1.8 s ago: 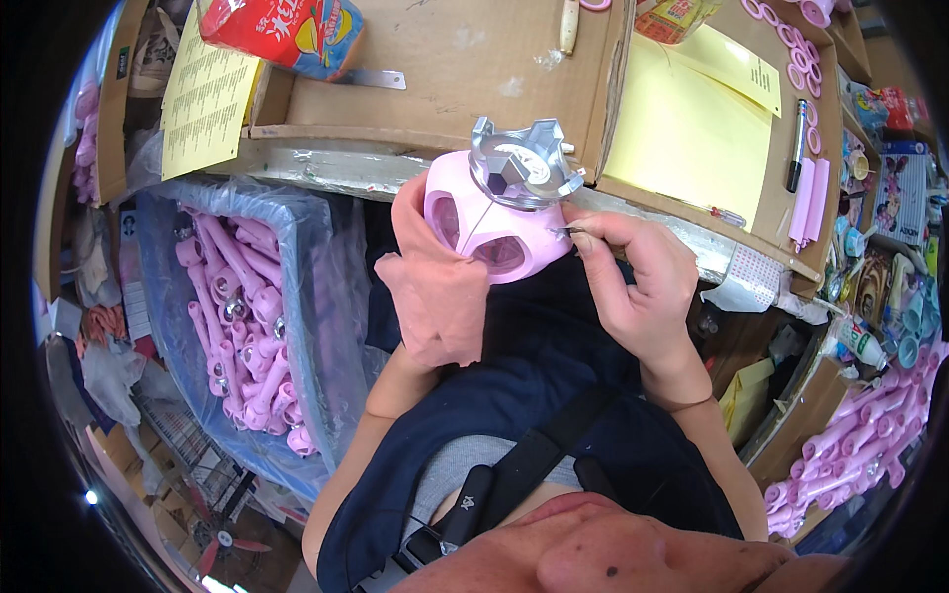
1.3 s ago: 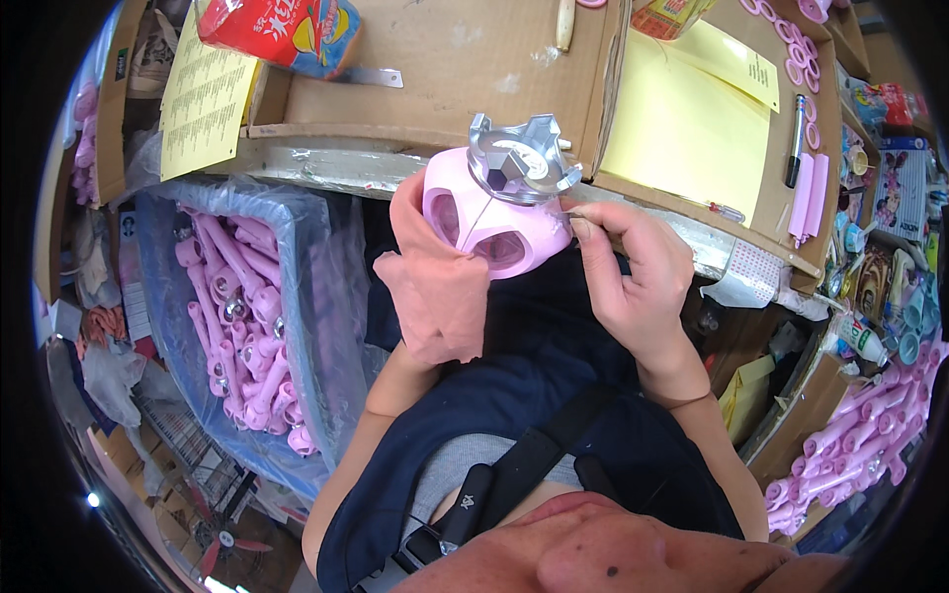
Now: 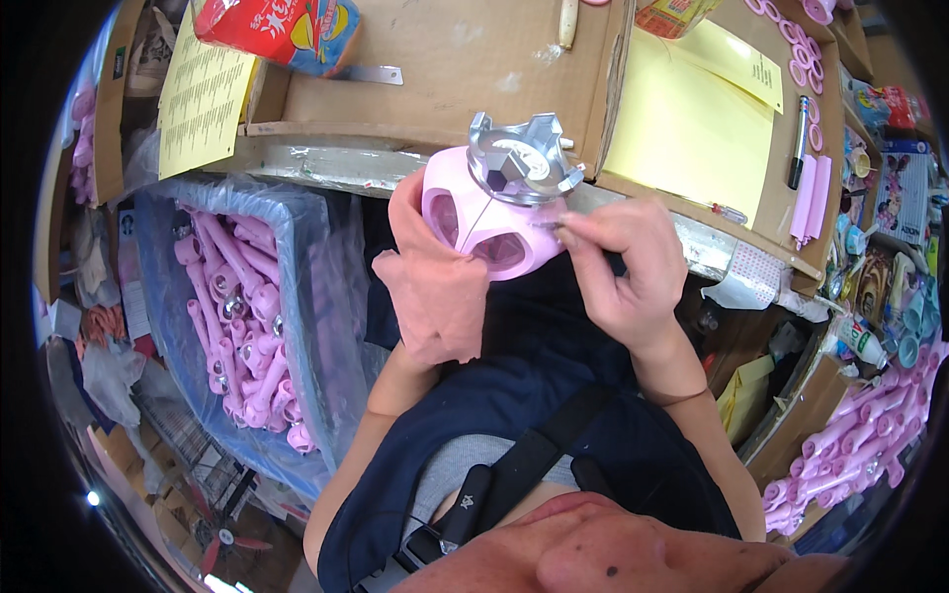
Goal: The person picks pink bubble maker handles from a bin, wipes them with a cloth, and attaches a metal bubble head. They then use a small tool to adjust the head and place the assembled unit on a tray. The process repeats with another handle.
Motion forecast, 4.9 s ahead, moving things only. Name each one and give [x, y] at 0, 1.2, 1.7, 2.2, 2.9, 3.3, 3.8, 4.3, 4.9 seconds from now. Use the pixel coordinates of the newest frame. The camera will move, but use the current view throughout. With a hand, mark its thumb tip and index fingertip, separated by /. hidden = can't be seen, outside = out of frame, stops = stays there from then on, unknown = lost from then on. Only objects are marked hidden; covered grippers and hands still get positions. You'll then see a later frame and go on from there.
pink bubble wand with silver crown: [498, 209] [498, 208] [495, 207] [493, 207] [490, 218] [516, 306] [477, 228] [488, 200] [481, 275]
salmon wiping cloth: [434, 288] [435, 287] [433, 286] [431, 287] [426, 275] [427, 360] [410, 289] [420, 361] [453, 362]
small metal blade: [552, 224] [565, 202] [565, 201] [560, 220] [652, 222] [624, 261] [565, 270] hidden hidden
left hand: [455, 236]/[428, 172] [467, 226]/[430, 165] [453, 225]/[425, 169] [463, 221]/[425, 165] [483, 218]/[435, 153] [497, 356]/[418, 217] [374, 203]/[412, 127] [417, 370]/[511, 287] [470, 301]/[465, 288]
right hand: [569, 227]/[573, 219] [571, 224]/[579, 216] [573, 222]/[582, 216] [569, 229]/[575, 225] [667, 234]/[668, 231] [629, 278]/[634, 266] [555, 288]/[566, 261] [497, 300]/[500, 258] [500, 328]/[493, 297]

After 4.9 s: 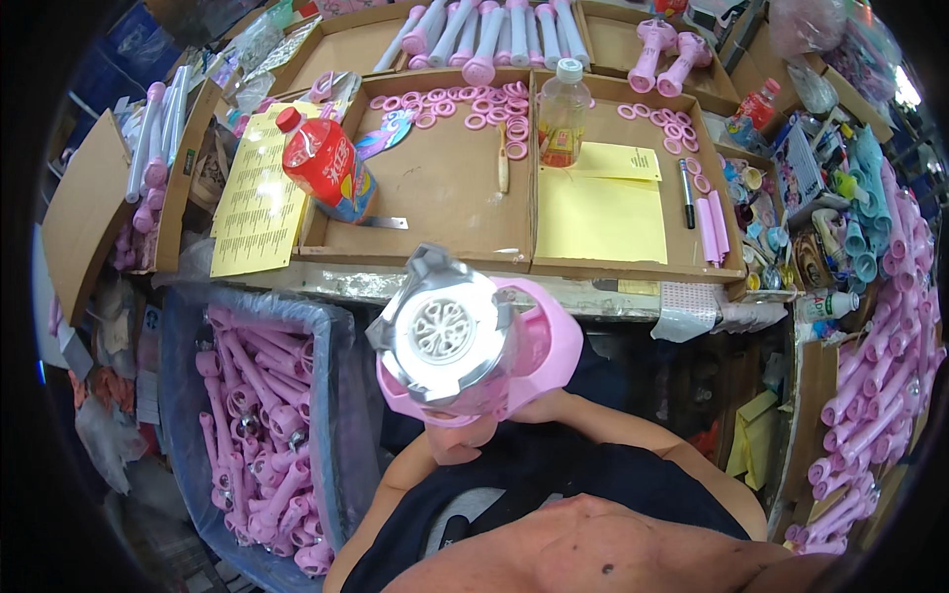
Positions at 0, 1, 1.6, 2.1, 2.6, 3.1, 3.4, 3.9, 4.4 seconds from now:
pink bubble wand with silver crown: [474, 363] [419, 321] [404, 313] [379, 325] [364, 319] [370, 323] [375, 316] [379, 317] [450, 269]
salmon wiping cloth: [460, 434] [380, 368] [335, 336] [312, 340] [309, 345] [316, 348] [324, 343] [329, 341] [433, 345]
left hand: [468, 381]/[463, 372] [423, 297]/[387, 263] [304, 295]/[379, 243] [265, 316]/[315, 245] [257, 324]/[312, 259] [275, 310]/[316, 268] [302, 294]/[318, 277] [289, 293]/[347, 265] [471, 309]/[477, 304]
right hand: [497, 409]/[486, 382] [483, 420]/[473, 415] [494, 423]/[478, 388] [544, 361]/[485, 363] [515, 390]/[501, 342] [517, 387]/[498, 367] [510, 399]/[503, 355] [530, 353]/[488, 375] [509, 418]/[515, 355]

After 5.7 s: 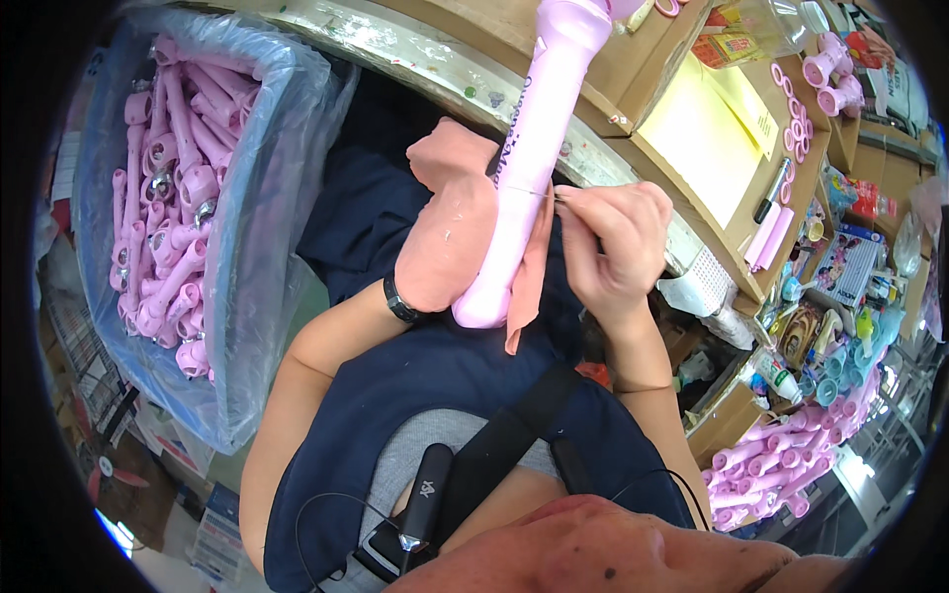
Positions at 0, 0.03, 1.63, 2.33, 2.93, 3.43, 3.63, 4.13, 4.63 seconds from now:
pink bubble wand with silver crown: [540, 133] [540, 132] [545, 101] [397, 196] [391, 196] [379, 188] [387, 159] [367, 148] [360, 164]
salmon wiping cloth: [449, 225] [451, 225] [430, 208] [326, 202] [319, 201] [299, 210] [278, 211] [309, 230] [321, 245]
clear printed sticker: hidden hidden hidden hidden hidden [754, 129] [734, 138] [574, 212] [512, 160]
left hand: [511, 208]/[510, 183] [512, 204]/[510, 180] [459, 164]/[478, 168] [286, 118]/[359, 118] [370, 154]/[365, 137] [283, 103]/[326, 121] [307, 90]/[239, 137] [288, 88]/[366, 76] [283, 143]/[356, 103]
right hand: [578, 213]/[583, 201] [568, 206]/[569, 195] [543, 110]/[512, 113] [754, 119]/[770, 110] [748, 120]/[757, 102] [753, 152]/[759, 138] [786, 190]/[795, 176] [638, 207]/[632, 191] [551, 153]/[554, 143]

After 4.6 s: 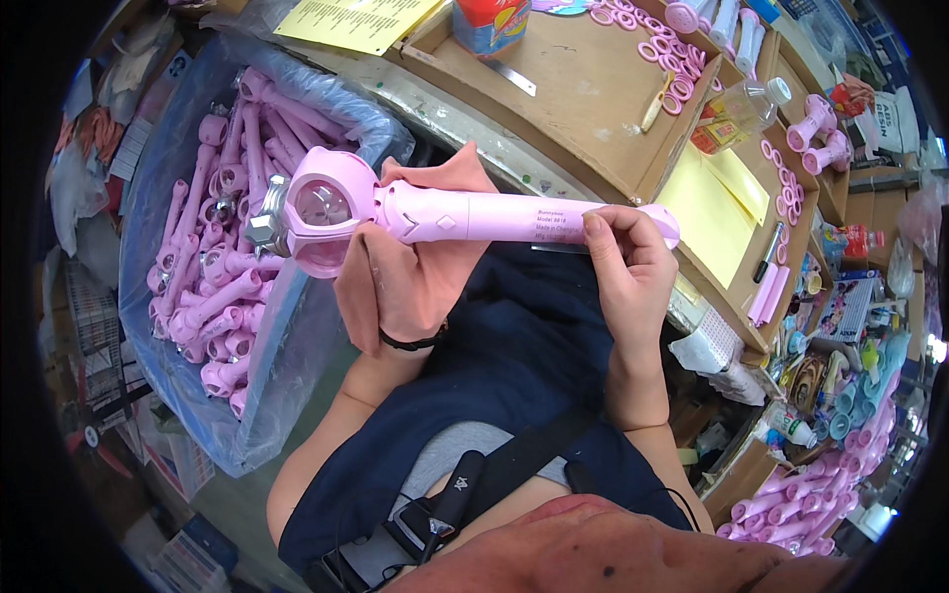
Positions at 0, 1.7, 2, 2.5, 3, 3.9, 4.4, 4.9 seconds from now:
pink bubble wand with silver crown: [452, 216] [455, 208] [448, 215] [422, 226] [469, 230] [499, 183] [454, 174] [819, 87]
salmon wiping cloth: [408, 276] [399, 269] [389, 273] [368, 267] [392, 243] [467, 241] [389, 184] [492, 259]
clear printed sticker: [560, 225] [548, 213] [536, 225] [512, 266] hidden hidden hidden hidden
left hand: [394, 189]/[448, 173] [411, 186]/[422, 162] [372, 201]/[418, 169] [384, 192]/[416, 168] [455, 184]/[394, 177] [535, 232]/[527, 187] [388, 128]/[466, 112] [532, 260]/[551, 265]
right hand: [587, 220]/[589, 214] [549, 235]/[568, 211] [539, 258]/[569, 191] [517, 297]/[531, 248] [515, 330]/[480, 309] [487, 311]/[489, 288] [497, 329]/[511, 290] [806, 113]/[792, 120]

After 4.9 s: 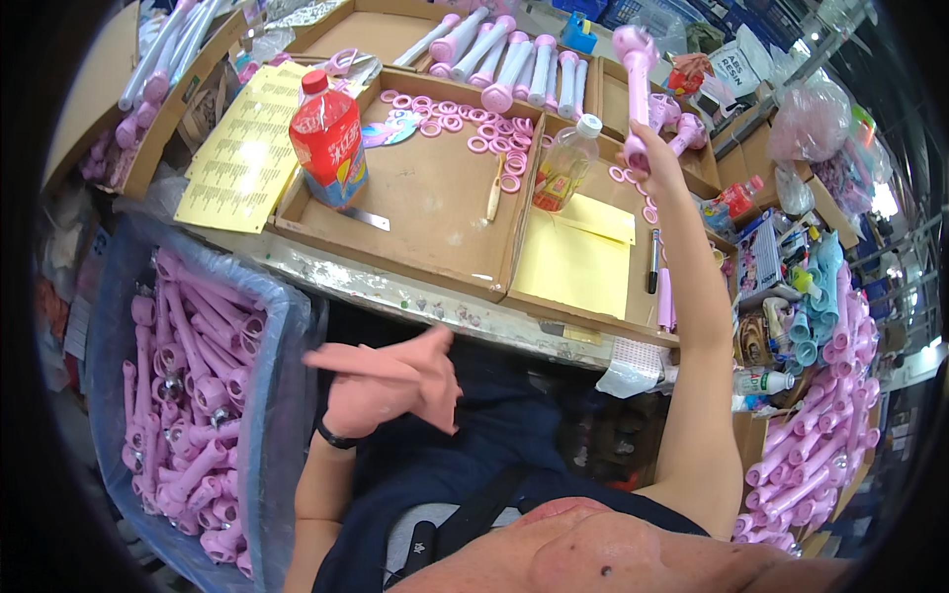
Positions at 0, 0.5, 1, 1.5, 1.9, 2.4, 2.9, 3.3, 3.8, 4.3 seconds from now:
pink bubble wand with silver crown: [638, 92] [622, 113] stops
salmon wiping cloth: [393, 381] [402, 147] [386, 175] stops
folded yellow label sheet: [577, 255] [577, 255] [577, 255] [581, 264] [582, 302] [574, 296] [570, 269] [565, 266] [567, 268] [584, 266]
clear bottle with white cap: [565, 165] [565, 165] [579, 138] stops
left hand: [423, 371]/[445, 368] [412, 143]/[416, 147] [514, 241]/[510, 239] [556, 227]/[560, 196] [543, 315]/[562, 260] [551, 279]/[558, 240] [547, 224]/[545, 217] [557, 280]/[563, 237] [567, 286]/[560, 222] [572, 285]/[556, 215]
right hand: [633, 124]/[625, 136] [577, 150]/[602, 130] [560, 151]/[585, 135] [610, 293]/[605, 272] [584, 354]/[598, 316] [603, 279]/[604, 257] [593, 243]/[591, 243] [584, 248]/[590, 222] [584, 265]/[605, 237] [579, 135]/[614, 116]

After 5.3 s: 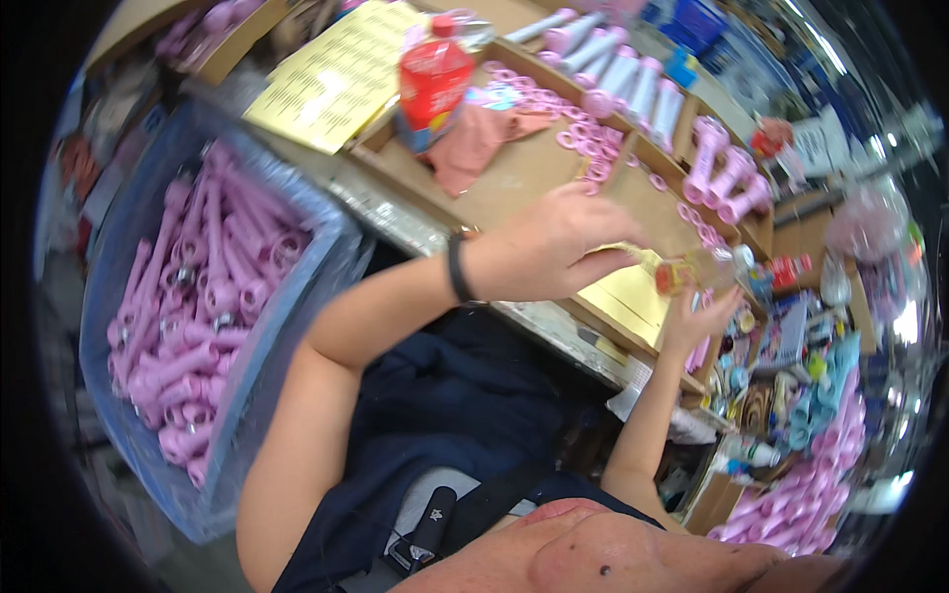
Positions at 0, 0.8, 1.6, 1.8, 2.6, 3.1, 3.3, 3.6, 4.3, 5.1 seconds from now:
salmon wiping cloth: [472, 145] [472, 153] [501, 205] [429, 244] [391, 324] [392, 332] [405, 349] [383, 319] [335, 304] [352, 291]
red-labelled bottle with red cap: [433, 85] [433, 85] [433, 85] [433, 85] [433, 85] [433, 85] [433, 85] [433, 85] [396, 170] [423, 148]
left hand: [626, 277]/[637, 253] [286, 372]/[288, 355] [471, 253]/[483, 223] [438, 256]/[449, 226] [435, 312]/[441, 287] [437, 323]/[435, 314] [458, 319]/[460, 307] [432, 315]/[434, 308] [382, 272]/[374, 259] [364, 276]/[345, 244]
right hand: [686, 273]/[737, 278] [467, 147]/[477, 128] [391, 208]/[399, 199] [333, 302]/[344, 290] [425, 261]/[427, 239] [427, 283]/[433, 278] [417, 288]/[415, 270] [403, 211]/[423, 151] [416, 194]/[360, 206] [431, 169]/[391, 147]

